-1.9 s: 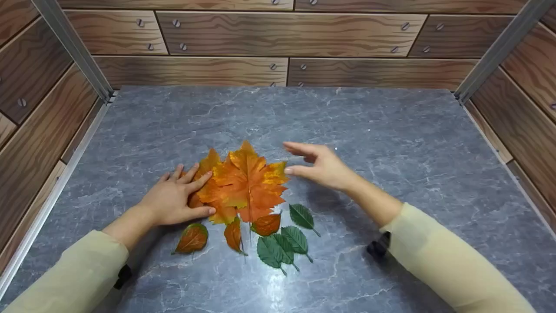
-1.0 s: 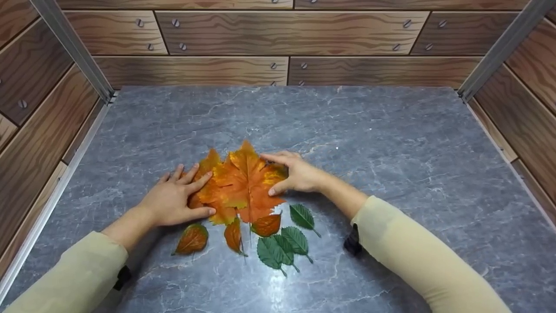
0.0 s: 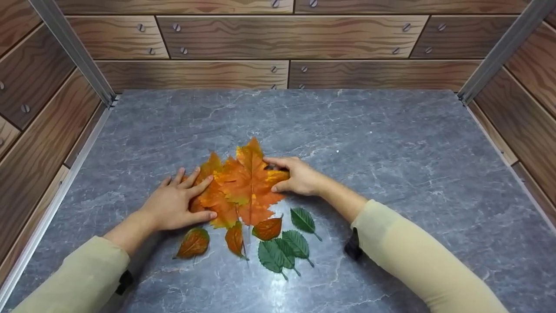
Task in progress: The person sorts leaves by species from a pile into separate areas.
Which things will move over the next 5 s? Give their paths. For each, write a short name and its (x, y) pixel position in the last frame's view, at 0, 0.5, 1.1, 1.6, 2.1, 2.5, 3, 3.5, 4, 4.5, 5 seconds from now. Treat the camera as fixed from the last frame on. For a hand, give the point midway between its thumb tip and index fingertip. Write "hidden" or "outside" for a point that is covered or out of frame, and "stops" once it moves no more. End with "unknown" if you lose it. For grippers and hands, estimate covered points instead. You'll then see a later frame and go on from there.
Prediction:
large orange maple leaf: (251, 176) (252, 170) (255, 164) (261, 162) (287, 143) (322, 117) (364, 107) (369, 122) (367, 126) stops
right hand: (276, 177) (277, 168) (284, 160) (289, 159) (310, 146) (347, 122) (384, 112) (390, 125) (389, 130) (393, 129) (412, 123)

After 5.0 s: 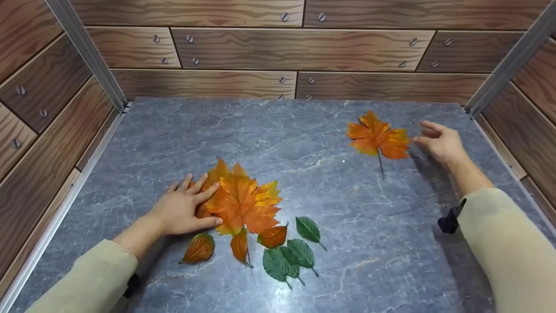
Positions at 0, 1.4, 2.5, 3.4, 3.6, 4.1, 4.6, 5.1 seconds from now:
large orange maple leaf: (241, 203) (241, 203) (240, 203) (239, 202) (240, 202) (240, 201) (242, 200) (248, 194)
right hand: (419, 135) (275, 182) (264, 202) (264, 201) (264, 201) (264, 198) (266, 192) (273, 183)

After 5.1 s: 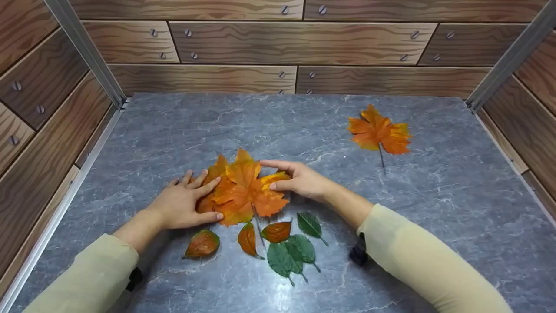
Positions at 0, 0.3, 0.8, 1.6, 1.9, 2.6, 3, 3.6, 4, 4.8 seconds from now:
large orange maple leaf: (249, 190) (257, 175) (286, 138) (316, 132) stops
right hand: (274, 179) (281, 170) (305, 132) (340, 127) (345, 131) (346, 134) (347, 135) (344, 144) (333, 164) unknown

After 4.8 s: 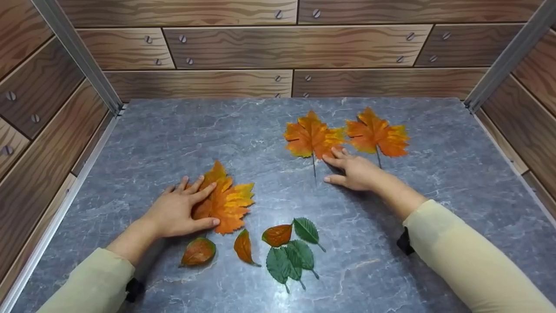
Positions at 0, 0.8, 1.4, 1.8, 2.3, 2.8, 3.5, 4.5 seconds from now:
large orange maple leaf: (217, 201) (217, 201) (215, 198) (215, 197) (214, 196) (212, 193) (202, 170) (225, 127)
left hand: (227, 203) (207, 178) (209, 183) (214, 193) (217, 194) (218, 195) (208, 177) (228, 137)

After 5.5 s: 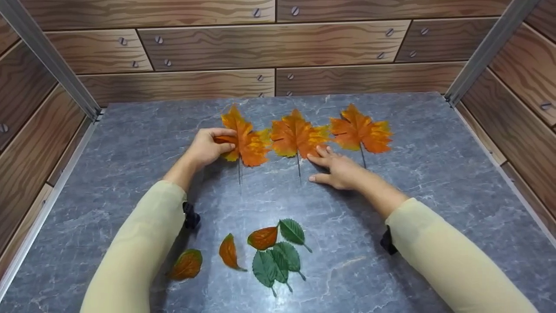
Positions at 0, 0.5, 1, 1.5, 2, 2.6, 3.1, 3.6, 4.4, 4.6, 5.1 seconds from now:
small oval orange-green leaf: (186, 265) (186, 265) (186, 265) (186, 265) (186, 265) (186, 265) (189, 265) (190, 238) (189, 204) (189, 203) (191, 200)
left hand: (246, 145) (243, 146) (242, 142) (231, 136) (221, 187) (203, 248) (204, 263) (205, 236) (201, 202) (202, 201) (204, 198)

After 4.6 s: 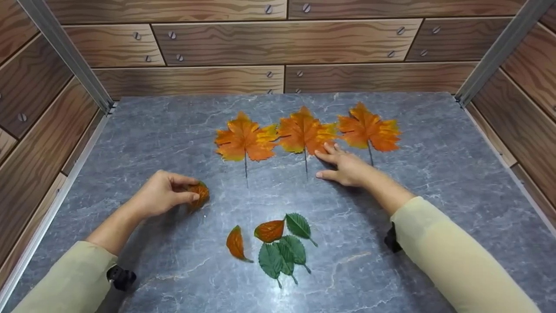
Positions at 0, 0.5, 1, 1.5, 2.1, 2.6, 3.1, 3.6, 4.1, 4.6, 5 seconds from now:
left hand: (210, 193) (212, 190) (213, 187) (210, 187) (200, 178) (231, 203) (252, 232) (253, 239) (251, 244) (245, 247) (238, 244)

